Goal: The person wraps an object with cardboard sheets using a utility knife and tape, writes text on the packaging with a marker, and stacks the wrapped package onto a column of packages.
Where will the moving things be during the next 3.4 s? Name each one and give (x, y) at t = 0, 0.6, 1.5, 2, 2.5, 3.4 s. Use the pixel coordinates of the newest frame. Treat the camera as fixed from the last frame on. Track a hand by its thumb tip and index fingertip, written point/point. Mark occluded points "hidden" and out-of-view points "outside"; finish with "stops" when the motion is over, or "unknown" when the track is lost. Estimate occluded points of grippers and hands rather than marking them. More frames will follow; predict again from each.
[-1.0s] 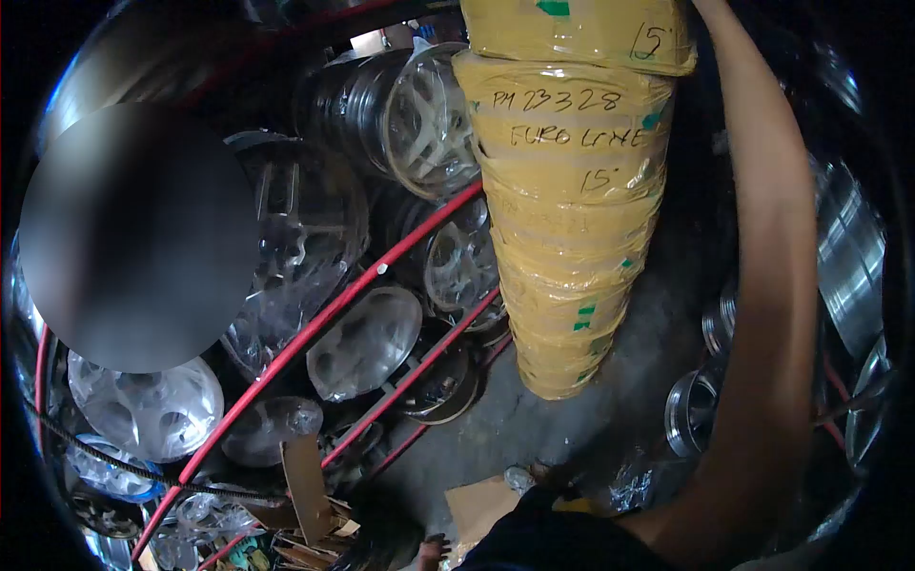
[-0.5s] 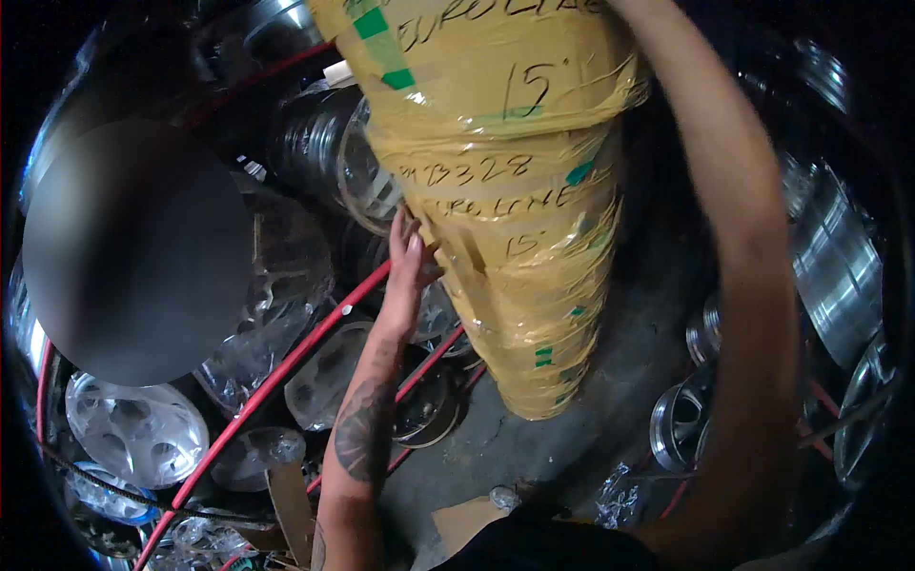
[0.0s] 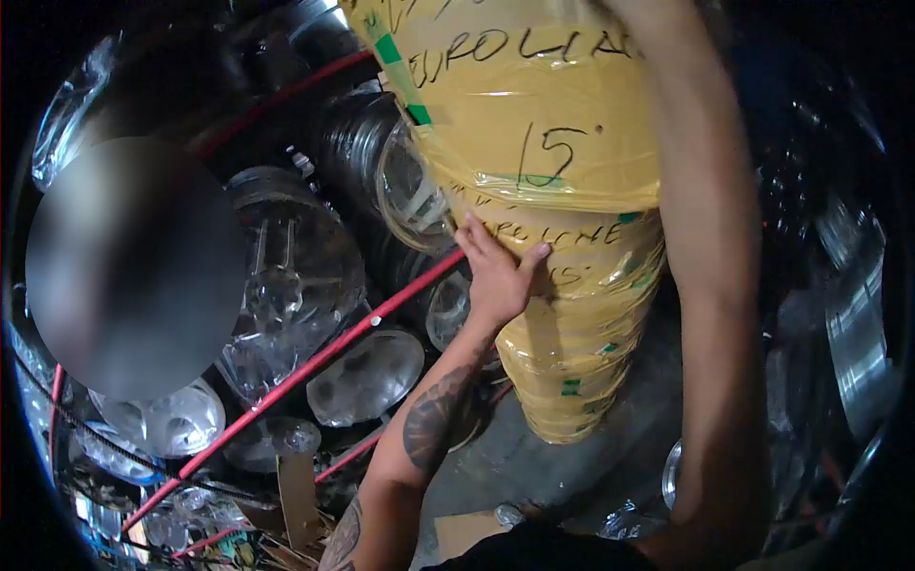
round cardboard package with yellow tape: (515, 97) (499, 149) (469, 508) (499, 467) stops
round cardboard package with yellow tape: (575, 254) (575, 254) (575, 254) (575, 254) (575, 254) (576, 288)
left hand: (541, 242)/(469, 210) (306, 204)/(369, 174) (409, 508)/(421, 507) (454, 449)/(462, 449) (449, 478)/(453, 474) (468, 187)/(469, 172)
right hand: outside (878, 320)/(870, 225) (531, 489)/(532, 491) (549, 471)/(553, 473) (535, 470)/(538, 468) (706, 259)/(679, 246)

